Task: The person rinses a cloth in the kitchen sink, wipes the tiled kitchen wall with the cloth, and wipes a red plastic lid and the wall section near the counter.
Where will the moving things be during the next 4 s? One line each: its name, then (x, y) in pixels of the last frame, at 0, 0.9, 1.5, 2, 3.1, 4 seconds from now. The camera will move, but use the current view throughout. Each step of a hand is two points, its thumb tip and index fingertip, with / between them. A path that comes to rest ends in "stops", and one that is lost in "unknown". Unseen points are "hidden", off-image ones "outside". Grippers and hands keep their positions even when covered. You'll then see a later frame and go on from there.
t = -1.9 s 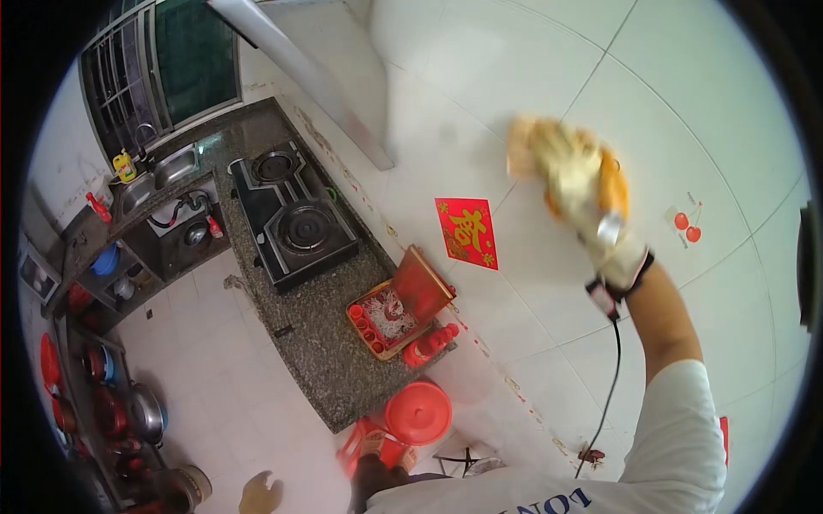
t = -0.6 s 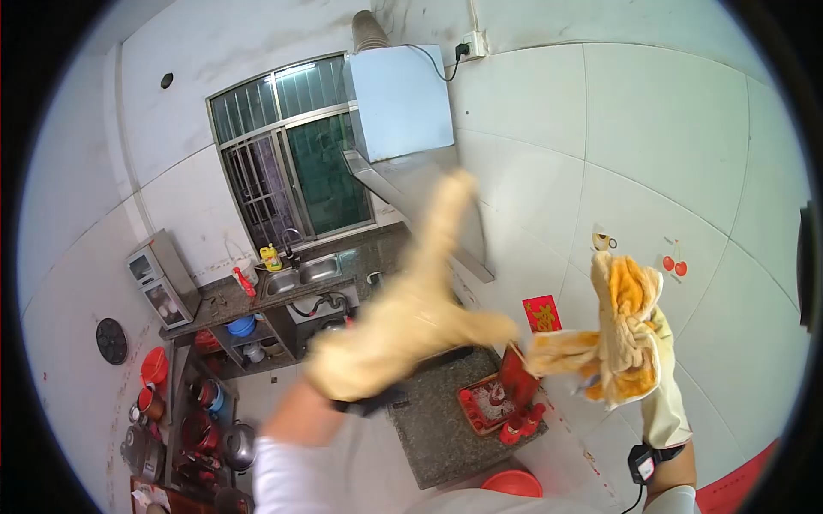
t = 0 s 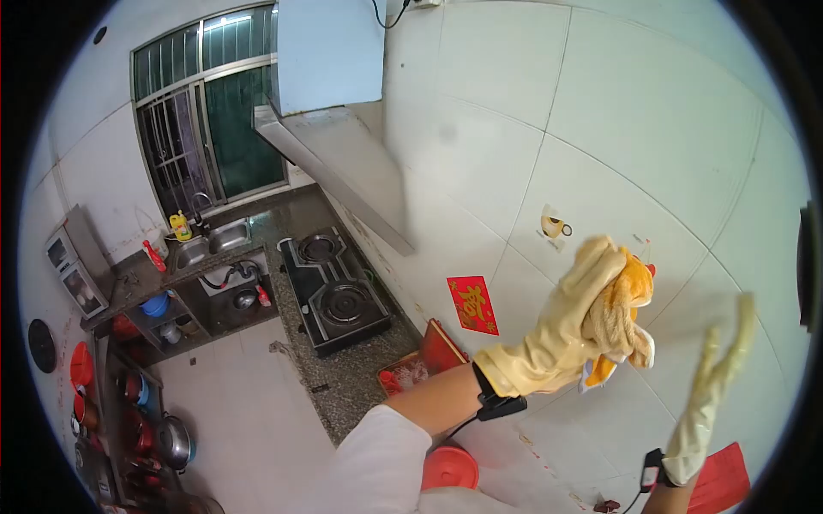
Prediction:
yellow-orange cleaning cloth: (621, 312) (450, 257) (539, 296) (584, 323) (656, 442) (673, 479)
left hand: (633, 332)/(623, 252) (461, 246)/(458, 246) (547, 293)/(545, 288) (591, 330)/(583, 310) (675, 453)/(689, 416) (664, 489)/(693, 465)
right hand: (723, 323)/(743, 298) (763, 322)/(786, 306) (769, 326)/(788, 310) (752, 331)/(780, 308) (606, 494)/(593, 479) (692, 499)/(676, 452)

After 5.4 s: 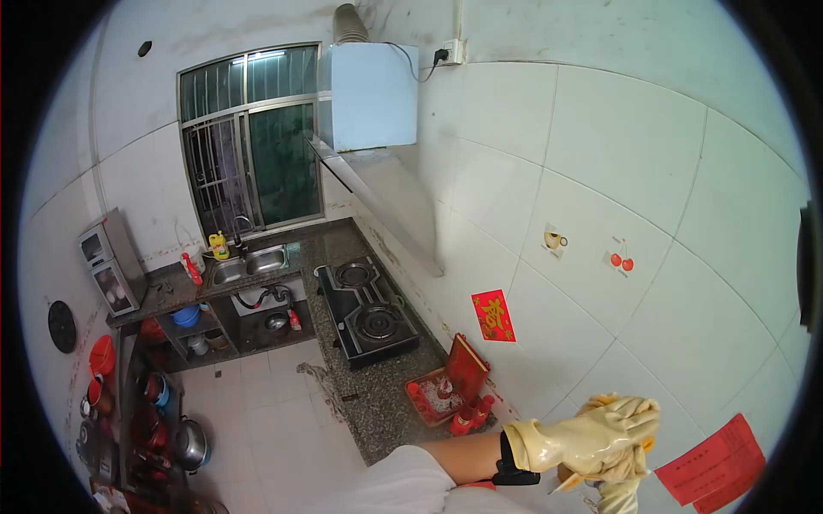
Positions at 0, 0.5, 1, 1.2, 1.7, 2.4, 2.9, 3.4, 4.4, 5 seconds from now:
yellow-orange cleaning cloth: (611, 439) hidden (778, 191) (673, 176) (719, 143) (686, 219) (677, 219) (674, 227) (677, 197) (655, 129)
left hand: (624, 456)/(651, 422) (514, 433)/(525, 409) (518, 421)/(526, 399) (572, 428)/(582, 406) (526, 414)/(533, 393) (508, 424)/(513, 409) (494, 423)/(499, 405) (487, 419)/(491, 404) (472, 414)/(475, 397) (458, 412)/(459, 393)

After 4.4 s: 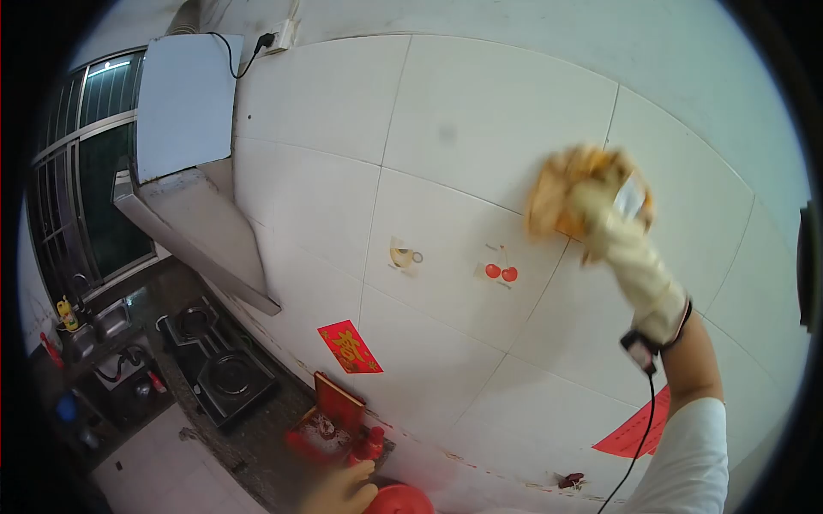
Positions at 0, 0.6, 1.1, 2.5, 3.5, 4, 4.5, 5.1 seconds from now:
yellow-orange cleaning cloth: (586, 193) (550, 107) (514, 93) (402, 327) (378, 310) (351, 394) (373, 342) (297, 321)
left hand: (374, 492)/(367, 467) (357, 495)/(347, 469) (349, 503)/(337, 479) outside/(334, 512) outside/(248, 503) (279, 446)/(276, 402) (383, 345)/(388, 328) (286, 299)/(291, 297)
right hand: (590, 210)/(580, 180) (535, 144)/(533, 132) (491, 134)/(489, 123) (417, 327)/(399, 309) (388, 347)/(374, 336) (352, 395)/(346, 379) (559, 352)/(577, 306) (665, 338)/(688, 316)

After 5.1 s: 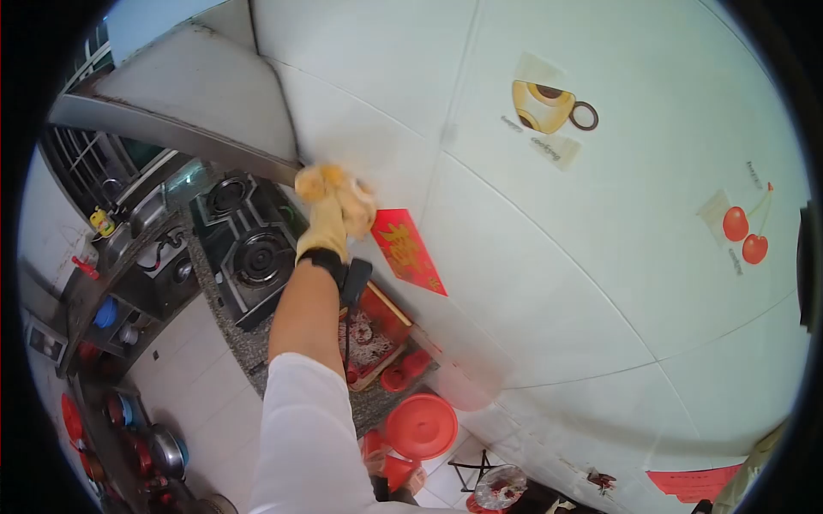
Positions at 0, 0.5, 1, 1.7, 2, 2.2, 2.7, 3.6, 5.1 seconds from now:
yellow-orange cleaning cloth: (337, 197) (420, 182) (460, 265) (531, 320) (531, 322) (491, 254) (652, 255) hidden hidden
left hand: (322, 167)/(332, 163) (465, 217)/(459, 189) (467, 289)/(474, 280) (559, 328)/(553, 298) (569, 346)/(564, 317) (550, 289)/(542, 250) (647, 320)/(690, 277) unknown

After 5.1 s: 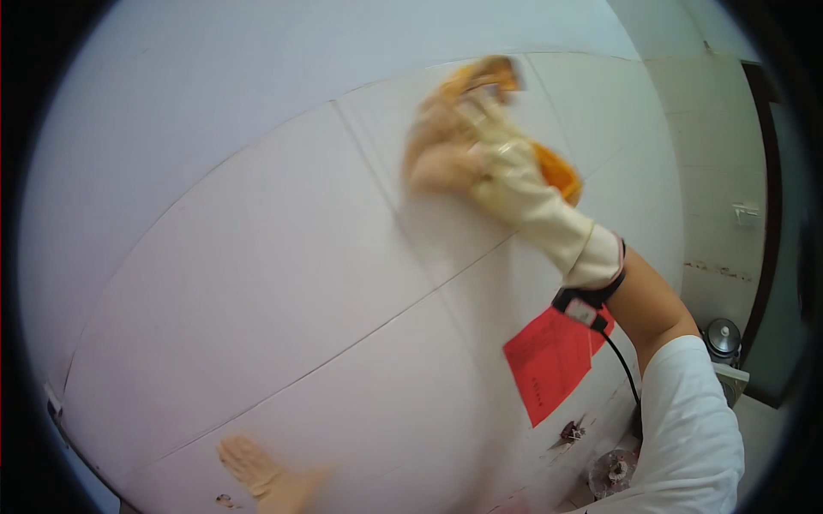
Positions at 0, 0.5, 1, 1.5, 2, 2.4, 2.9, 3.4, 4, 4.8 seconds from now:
yellow-orange cleaning cloth: (469, 135) (581, 142) (471, 255) (564, 148) (574, 106) (437, 233) (398, 225) (347, 471) (155, 387) (170, 365)
right hand: (454, 150)/(448, 102) (574, 135)/(569, 128) (486, 263)/(458, 234) (553, 154)/(553, 126) (562, 114)/(562, 94) (422, 243)/(416, 201) (405, 261)/(404, 213) (356, 483)/(316, 480) (175, 394)/(154, 386) (176, 359)/(162, 351)

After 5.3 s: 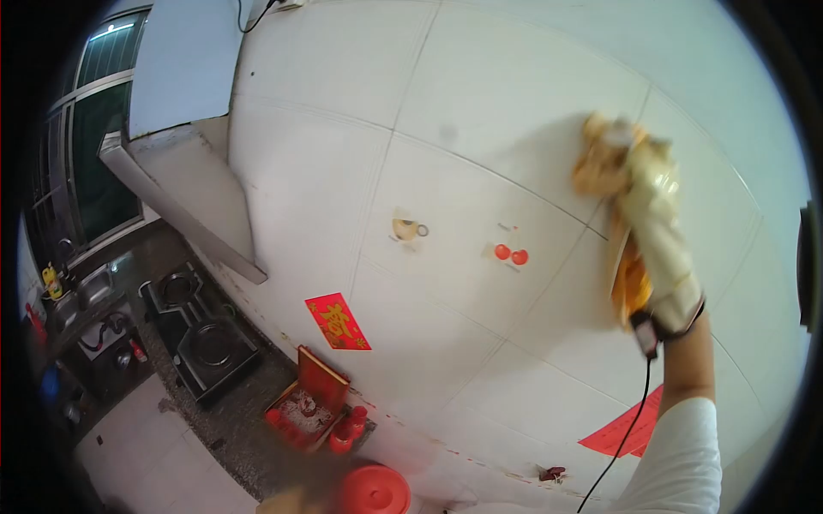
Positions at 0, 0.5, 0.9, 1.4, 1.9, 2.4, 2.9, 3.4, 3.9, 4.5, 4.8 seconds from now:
yellow-orange cleaning cloth: (613, 167) (475, 286) (674, 267) (563, 355) (493, 452) (446, 511) outside outside outside outside outside
left hand: (315, 508)/(301, 491) (341, 503)/(327, 479) outside/(293, 500) outside/(325, 497) outside outside/(425, 498) outside outside outside/(297, 505) stops
right hand: (616, 151)/(617, 141) (466, 285)/(461, 264) (641, 266)/(654, 239) (567, 354)/(567, 339) (494, 457)/(499, 441) (473, 505)/(459, 502) outside outside outside outside outside

